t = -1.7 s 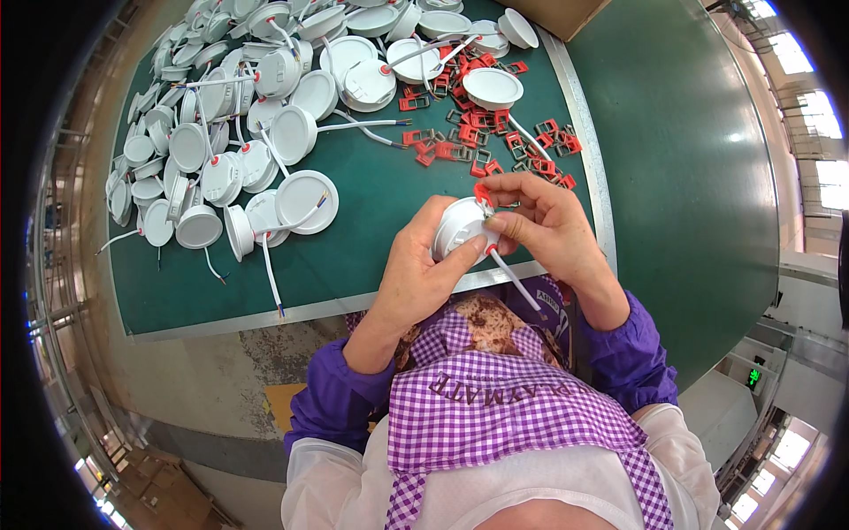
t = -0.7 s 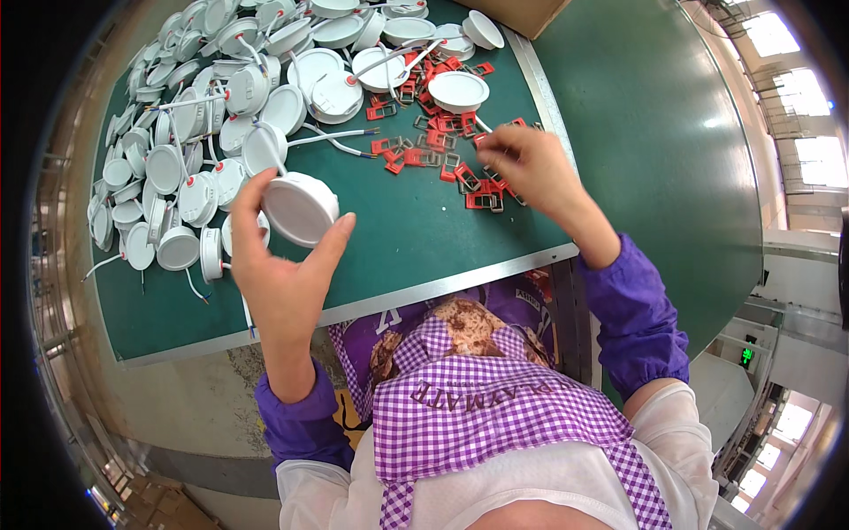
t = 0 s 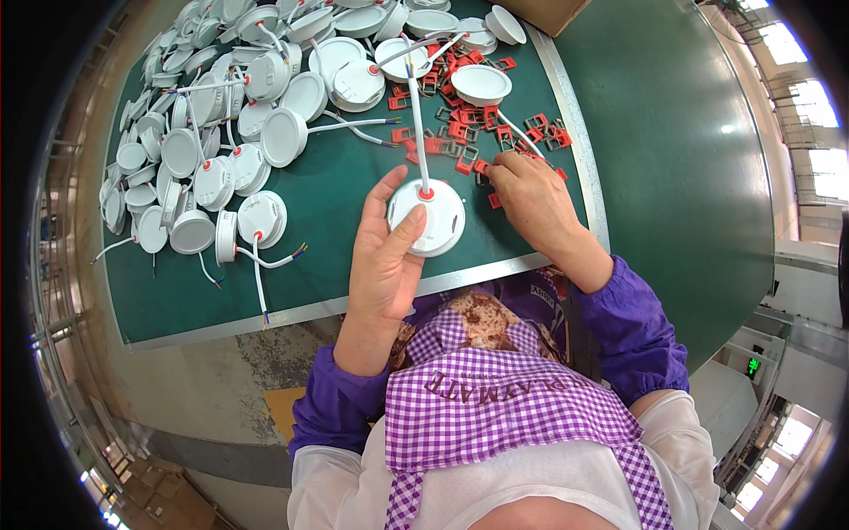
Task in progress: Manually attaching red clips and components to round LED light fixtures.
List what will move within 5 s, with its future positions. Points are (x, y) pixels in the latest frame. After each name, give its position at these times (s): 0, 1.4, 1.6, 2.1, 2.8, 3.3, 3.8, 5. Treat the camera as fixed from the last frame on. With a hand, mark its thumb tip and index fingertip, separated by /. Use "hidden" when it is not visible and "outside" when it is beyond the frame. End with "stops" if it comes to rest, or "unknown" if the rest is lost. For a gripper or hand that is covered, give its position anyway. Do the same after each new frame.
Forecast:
round white LED fixture with cable: (426, 217) (409, 197) (409, 197) (408, 209) (414, 208) (403, 208) (416, 209) (437, 237)
red spring clip: hidden (442, 180) (440, 177) (441, 190) (438, 217) (436, 235) hidden hidden
red spring clip: hidden hidden hidden hidden hidden hidden (511, 197) (478, 206)
left hand: (419, 208)/(411, 175) (425, 207)/(396, 193) (426, 207)/(398, 194) (417, 218)/(393, 202) (424, 211)/(407, 188) (390, 203)/(389, 180) (424, 214)/(414, 185) (447, 247)/(435, 219)
right hand: (505, 187)/(495, 176) (452, 199)/(457, 194) (450, 196)/(457, 195) (443, 215)/(453, 202) (447, 215)/(447, 185) (493, 218)/(496, 189) (507, 170)/(519, 167) (486, 189)/(474, 172)

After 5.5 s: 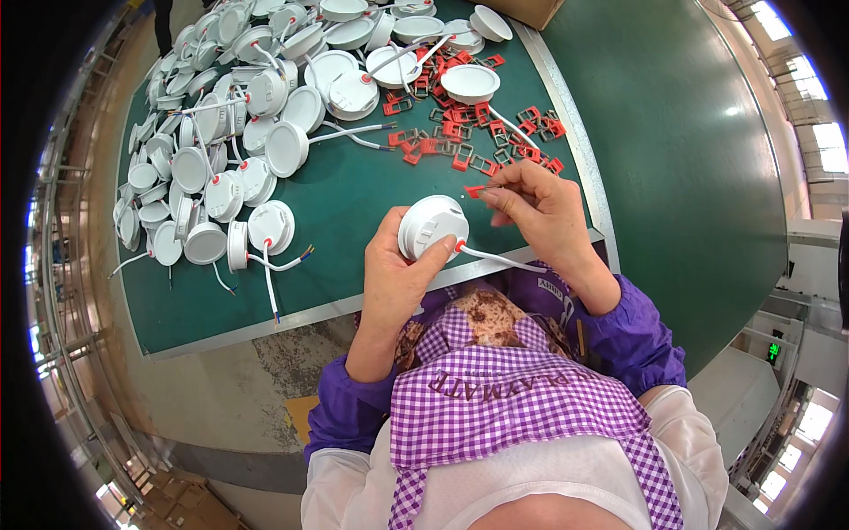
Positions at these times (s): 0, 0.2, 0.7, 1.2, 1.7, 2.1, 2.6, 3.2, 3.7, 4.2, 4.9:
round white LED fixture with cable: (432, 228) (436, 225) (442, 227) (456, 235) (497, 127) hidden hidden hidden hidden hidden hidden
round white LED fixture with cable: (470, 82) (470, 82) (470, 82) (470, 82) (470, 82) (475, 87) (444, 89) (413, 188) (422, 186) (428, 192) (450, 262)
red spring clip: (478, 191) (458, 202) (467, 201) (484, 205) (532, 106) hidden hidden hidden hidden hidden hidden
red spring clip: hidden hidden hidden hidden hidden hidden hidden hidden (451, 162) (460, 167) (484, 244)
left hand: (452, 239)/(437, 218) (455, 235)/(440, 216) (464, 236)/(447, 210) (472, 249)/(463, 223) (468, 158)/(456, 116) (454, 101)/(481, 74) (426, 114)/(434, 73) (407, 199)/(406, 173) (437, 202)/(421, 178) (445, 213)/(426, 182) (459, 280)/(454, 253)
right hand: (486, 199)/(489, 195) (481, 224)/(475, 206) (487, 226)/(483, 211) (495, 233)/(489, 186) (520, 127)/(521, 101) (539, 37)/(528, 37) (514, 147)/(518, 132) (494, 136)/(497, 129) (466, 184)/(466, 168) (473, 194)/(477, 182) (487, 267)/(478, 230)

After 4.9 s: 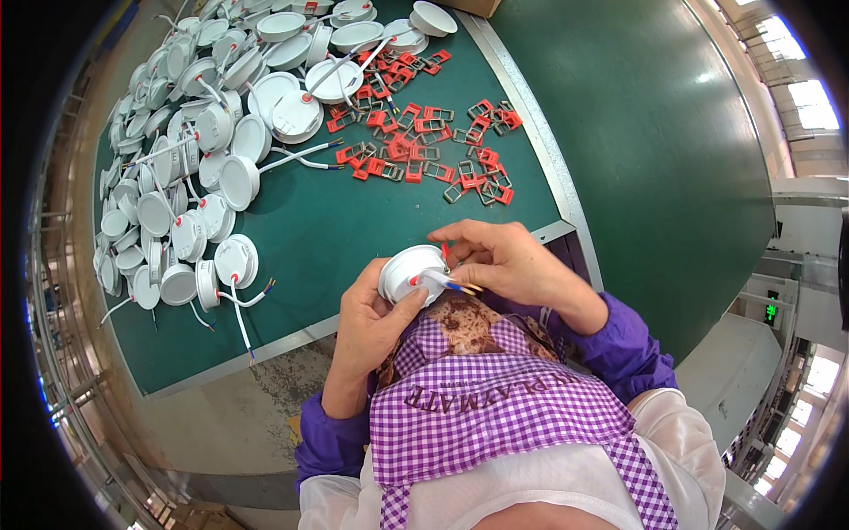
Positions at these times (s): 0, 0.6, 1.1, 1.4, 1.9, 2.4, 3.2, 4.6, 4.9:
round white LED fixture with cable: (413, 276) (390, 250) (397, 242) (396, 241) (404, 237) (408, 236) (431, 246) hidden hidden
round white LED fixture with cable: (296, 117) (296, 117) (296, 117) (296, 117) (296, 117) (296, 117) (296, 117) (287, 110) (339, 153)
red spring clip: hidden hidden (422, 211) (420, 211) (426, 208) (433, 202) (452, 210) hidden hidden
left hand: (424, 294)/(416, 266) (381, 242)/(380, 220) (422, 244)/(403, 218) (424, 245)/(405, 219) (430, 239)/(413, 215) (431, 244)/(417, 216) (451, 254)/(438, 225) (315, 120)/(283, 80) (354, 144)/(313, 133)
right hand: (452, 277)/(438, 238) (483, 147)/(483, 136) (437, 225)/(436, 212) (439, 233)/(438, 216) (444, 231)/(442, 219) (450, 224)/(450, 213) (454, 230)/(446, 198) (464, 164)/(471, 156) (452, 162)/(457, 163)

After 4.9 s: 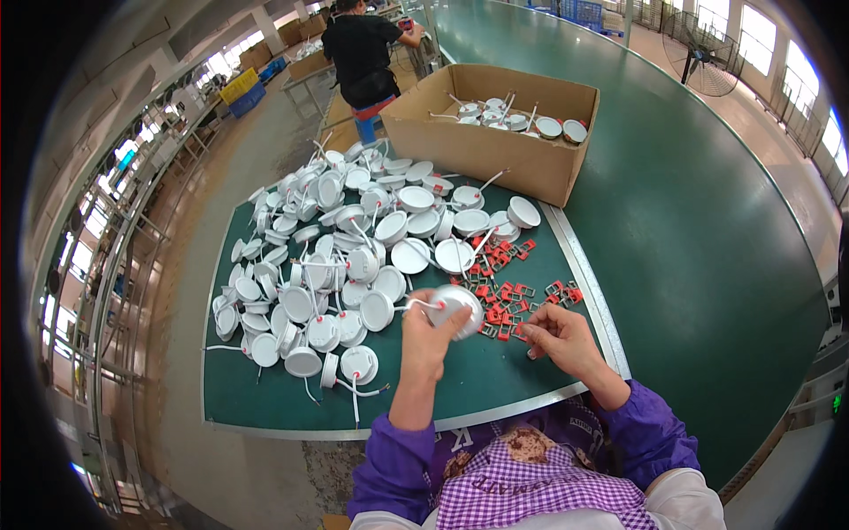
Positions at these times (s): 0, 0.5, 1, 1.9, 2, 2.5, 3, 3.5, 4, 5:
round white LED fixture with cable: (455, 311) (486, 352) (490, 359) (483, 354) (481, 356) (479, 357) (479, 360) (487, 373) (477, 377) (479, 377)
red spring clip: (523, 333) (518, 331) (511, 335) (505, 332) (501, 335) (497, 341) (499, 342) (511, 356) (502, 362) hidden
left hand: (465, 307)/(437, 294) (482, 345)/(479, 337) (489, 357)/(482, 343) (488, 359)/(480, 343) (486, 360)/(476, 344) (493, 363)/(479, 346) (493, 364)/(479, 347) (500, 383)/(493, 365) (487, 387)/(475, 370) (487, 378)/(482, 362)
right hand: (527, 326)/(530, 327) (530, 334)/(528, 326) (524, 342)/(525, 336) (521, 339)/(519, 329) (517, 345)/(516, 333) (511, 361)/(508, 348) (515, 371)/(508, 351) (518, 376)/(516, 347) (520, 348)/(524, 339) (511, 359)/(508, 355)

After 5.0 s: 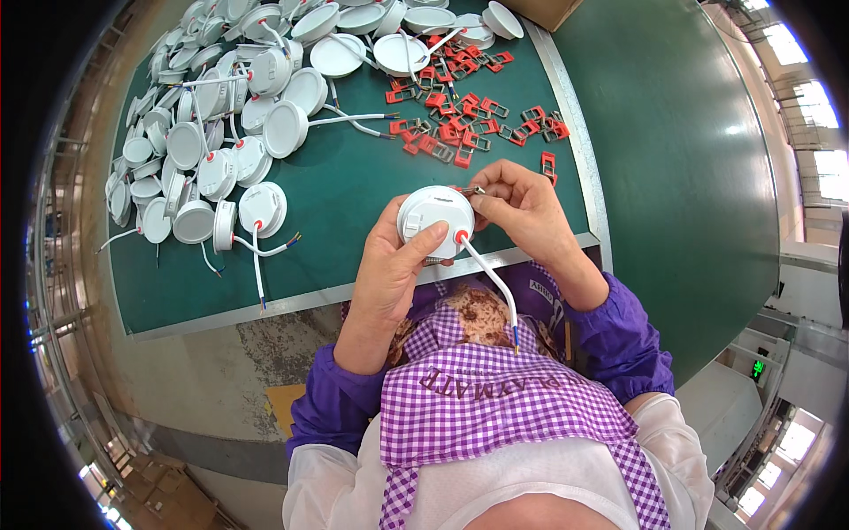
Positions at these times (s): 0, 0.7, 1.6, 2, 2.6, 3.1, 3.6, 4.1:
round white LED fixture with cable: (435, 223) (427, 221) (446, 228) (467, 218) hidden hidden hidden hidden
round white LED fixture with cable: (284, 129) (284, 129) (284, 129) (284, 129) (287, 121) (332, 143) (435, 205) (440, 202)
red spring clip: (470, 191) (458, 192) (477, 199) (495, 186) hidden hidden hidden hidden
red spring clip: hidden hidden hidden hidden (500, 191) (492, 180) (484, 170) (467, 179)
left hand: (444, 223)/(434, 198) (447, 229)/(433, 201) (469, 243)/(461, 217) (485, 229)/(473, 200) (301, 136)/(277, 97) (330, 141)/(322, 126) (440, 207)/(432, 182) (450, 208)/(439, 182)
right hand: (476, 198)/(472, 192) (482, 208)/(479, 196) (481, 228)/(486, 186) (494, 213)/(488, 170) (521, 63)/(513, 63) (500, 217)/(501, 209) (501, 184)/(497, 165) (483, 209)/(477, 190)

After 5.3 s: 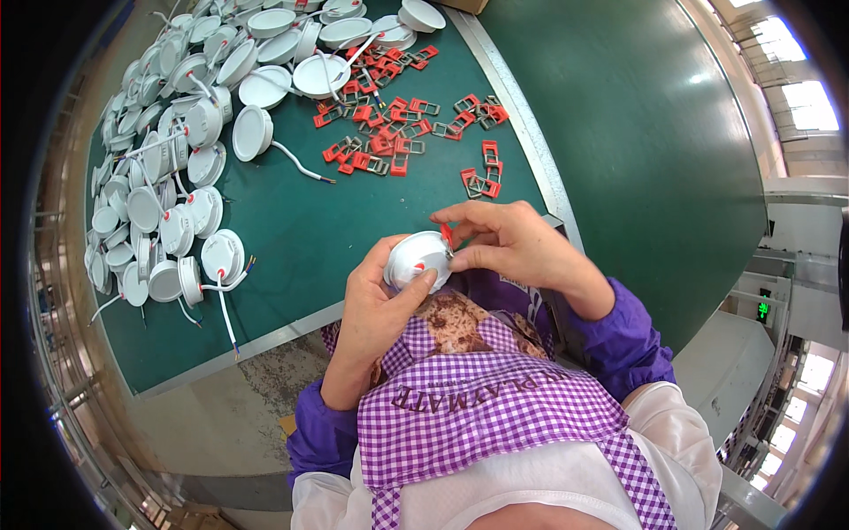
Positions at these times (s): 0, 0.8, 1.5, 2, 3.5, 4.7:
round white LED fixture with cable: (418, 262) (402, 234) (394, 232) (392, 244) hidden hidden
round white LED fixture with cable: (252, 132) (252, 132) (252, 132) (252, 132) (284, 143) (360, 215)
red spring clip: (471, 183) (449, 182) (419, 202) (422, 210) hidden hidden
left hand: (434, 274)/(422, 242) (419, 241)/(401, 214) (419, 234)/(403, 213) (417, 251)/(406, 224) (291, 160)/(272, 129) (386, 221)/(363, 189)
right hand: (457, 255)/(441, 218) (471, 180)/(471, 166) (453, 235)/(435, 213) (442, 236)/(434, 212) (498, 166)/(490, 154) (410, 186)/(408, 179)

